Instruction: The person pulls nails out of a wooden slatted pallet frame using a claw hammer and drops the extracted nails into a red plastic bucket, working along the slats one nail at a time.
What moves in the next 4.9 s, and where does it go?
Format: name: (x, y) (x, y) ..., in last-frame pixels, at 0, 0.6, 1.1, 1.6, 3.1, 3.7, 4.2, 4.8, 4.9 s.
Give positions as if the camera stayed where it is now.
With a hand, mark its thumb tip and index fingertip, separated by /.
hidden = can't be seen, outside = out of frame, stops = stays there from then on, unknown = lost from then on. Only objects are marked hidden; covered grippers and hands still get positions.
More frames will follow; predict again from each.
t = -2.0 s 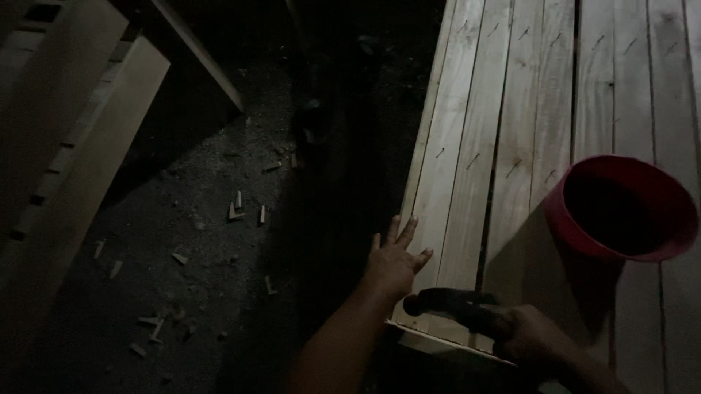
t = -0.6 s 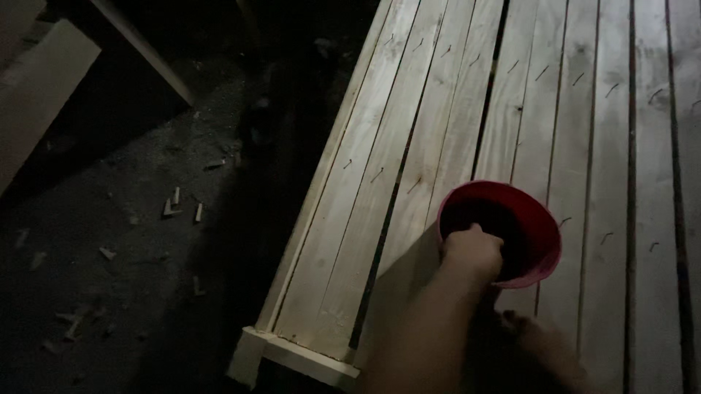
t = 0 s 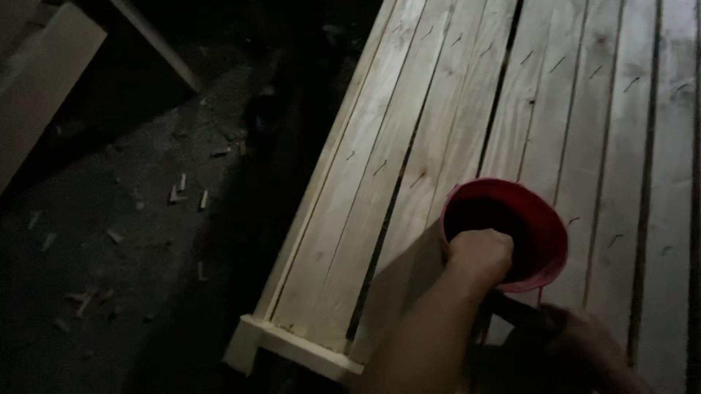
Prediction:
claw hammer: (513, 312) (515, 311) (513, 309) (518, 308) (427, 363) (395, 356) (366, 347) (396, 312) (393, 321)
left hand: (495, 258)/(495, 260) (501, 246)/(509, 244) (489, 240)/(509, 233) (494, 226)/(501, 217) (313, 345)/(321, 336) (312, 346)/(318, 320) (314, 342)/(321, 325) (316, 298)/(321, 289) (317, 289)/(307, 287)
right hand: (549, 330)/(544, 316) (549, 337)/(543, 307) (550, 338)/(542, 306) (550, 337)/(545, 312) (456, 391)/(457, 371) (430, 381)/(432, 371) (399, 382)/(398, 361) (401, 355)/(407, 345) (404, 362)/(403, 351)

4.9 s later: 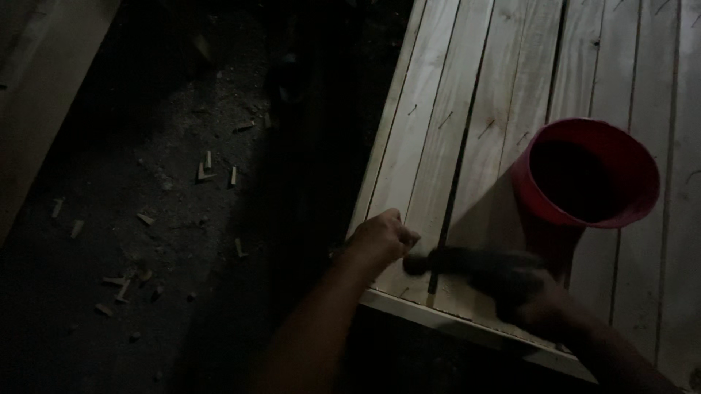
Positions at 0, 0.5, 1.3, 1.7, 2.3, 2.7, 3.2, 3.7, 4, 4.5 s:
claw hammer: (480, 269) (482, 249) (456, 282) (452, 278) (456, 276) (453, 276) (459, 271) (477, 262) (459, 279) (460, 268)
right hand: (499, 305)/(493, 296) (490, 294)/(492, 301) (496, 319)/(483, 304) (490, 318)/(491, 316) (493, 319)/(488, 302) (488, 312)/(484, 308) (490, 316)/(485, 304) (487, 292)/(478, 282) (497, 315)/(489, 304) (503, 309)/(501, 300)

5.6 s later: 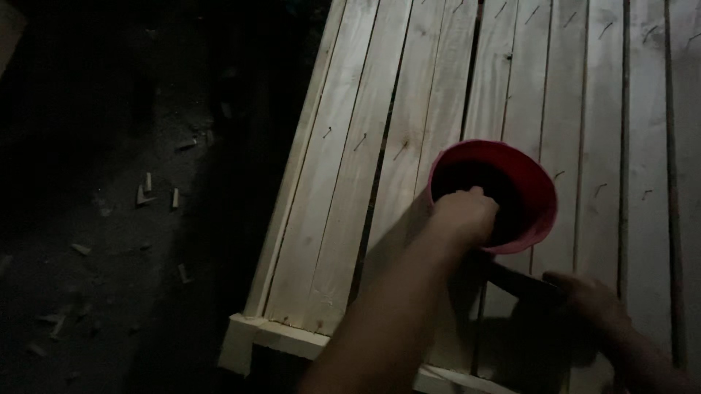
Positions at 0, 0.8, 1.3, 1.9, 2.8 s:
claw hammer: (515, 282) (514, 278) (514, 285) (505, 295) (450, 329)
left hand: (483, 222)/(489, 219) (475, 198)/(500, 181) (487, 201)/(495, 185) (368, 229)/(370, 224) (366, 331)/(375, 324)
right hand: (554, 300)/(548, 281) (560, 306)/(546, 275) (554, 310)/(546, 276) (526, 326)/(528, 289) (475, 354)/(478, 348)

